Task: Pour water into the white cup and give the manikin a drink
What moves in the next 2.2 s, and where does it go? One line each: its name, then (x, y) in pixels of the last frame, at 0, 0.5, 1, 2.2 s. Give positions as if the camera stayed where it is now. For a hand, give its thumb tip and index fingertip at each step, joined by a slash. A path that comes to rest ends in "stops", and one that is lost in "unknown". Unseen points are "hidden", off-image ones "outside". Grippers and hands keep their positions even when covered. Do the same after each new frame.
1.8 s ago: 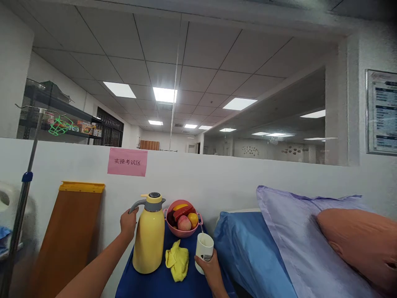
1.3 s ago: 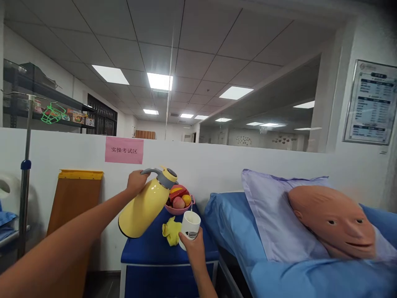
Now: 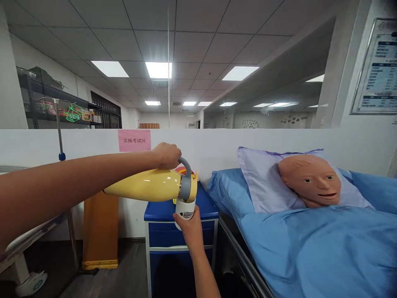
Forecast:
yellow thermos jug with grey handle: (154, 185) (153, 188) (161, 190) (157, 176)
white cup with straw: (185, 213) (184, 217) (190, 220) (188, 215)
left hand: (179, 163)/(174, 163) (180, 167)/(175, 167) (188, 171)/(183, 171) (188, 160)/(184, 160)

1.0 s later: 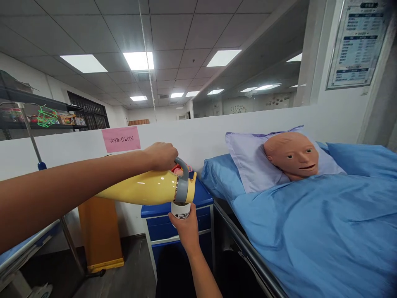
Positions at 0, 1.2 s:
yellow thermos jug with grey handle: (149, 187) (143, 173)
left hand: (173, 163)/(169, 164) (172, 153)/(168, 153)

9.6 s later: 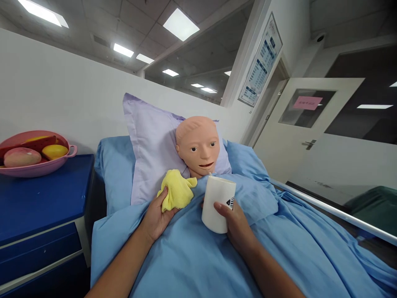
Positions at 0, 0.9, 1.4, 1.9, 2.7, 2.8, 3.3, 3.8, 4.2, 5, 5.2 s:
white cup with straw: (218, 204) (216, 206) (218, 205) (218, 205) (230, 203) (231, 203) (232, 203) (231, 202) (229, 201) (227, 204) (220, 207)
yellow cloth: (177, 190) (177, 190) (177, 190) (177, 190) (183, 172) (206, 160) (215, 168) (219, 164) (208, 171) (204, 179) (186, 180)
left hand: (168, 187)/(174, 183) (169, 187)/(174, 182) (169, 187)/(174, 182) (169, 187)/(174, 182) (188, 182)/(182, 172) (208, 176)/(207, 161) (215, 180)/(218, 179) (220, 174)/(223, 175) (211, 190)/(221, 180) (198, 188)/(211, 182) (184, 186)/(180, 175)
right hand: (213, 201)/(209, 195) (210, 202)/(208, 196) (212, 202)/(209, 198) (214, 200)/(210, 198) (225, 200)/(221, 193) (228, 199)/(225, 192) (231, 196)/(228, 186) (230, 196)/(226, 185) (228, 196)/(225, 184) (222, 202)/(220, 187) (213, 210)/(214, 192)

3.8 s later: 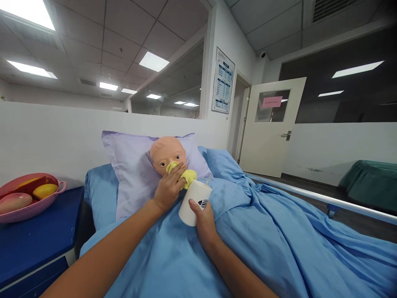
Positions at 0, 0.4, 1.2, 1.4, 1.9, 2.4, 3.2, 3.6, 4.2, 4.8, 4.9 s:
white cup with straw: (195, 203) (194, 203) (191, 205) (185, 209) (183, 211) (185, 210) (185, 210) (185, 210) (186, 210) (189, 209) (194, 207)
yellow cloth: (182, 174) (177, 181) (172, 189) (158, 192) (149, 204) (149, 204) (148, 204) (148, 205) (148, 205) (146, 204) (152, 196)
left hand: (182, 182)/(187, 182) (182, 196)/(188, 187) (168, 197)/(178, 190) (155, 198)/(153, 189) (148, 207)/(147, 199) (147, 208)/(147, 201) (145, 209)/(147, 202) (146, 209)/(148, 201) (146, 209)/(147, 201) (146, 204)/(146, 199) (149, 197)/(147, 192)
right hand: (190, 198)/(193, 190) (189, 198)/(193, 189) (183, 204)/(187, 193) (177, 212)/(182, 198) (175, 210)/(179, 203) (179, 206)/(179, 204) (179, 207)/(179, 204) (180, 207)/(179, 204) (180, 207)/(179, 204) (186, 203)/(183, 201) (190, 202)/(186, 199)

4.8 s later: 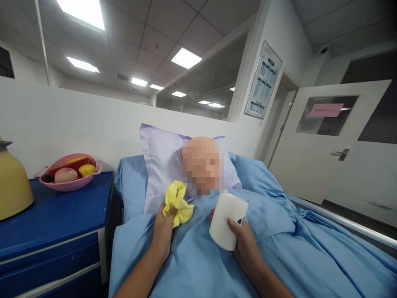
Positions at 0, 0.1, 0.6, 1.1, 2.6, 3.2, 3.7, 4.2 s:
white cup with straw: (228, 221) (234, 220) (239, 217) (236, 217) (238, 228) (137, 212) (73, 202) (83, 196)
yellow cloth: (177, 203) (187, 197) (234, 183) (217, 191) (198, 210) (40, 223) (40, 221) (46, 218)
left hand: (179, 203)/(176, 197) (185, 198)/(180, 191) (231, 188)/(242, 185) (216, 200)/(227, 194) (185, 203)/(195, 200) (35, 217)/(43, 213) (28, 220)/(38, 211) (37, 216)/(46, 208)
right hand: (227, 214)/(219, 210) (231, 214)/(222, 208) (242, 210)/(232, 200) (240, 211)/(231, 202) (229, 221)/(225, 209) unknown

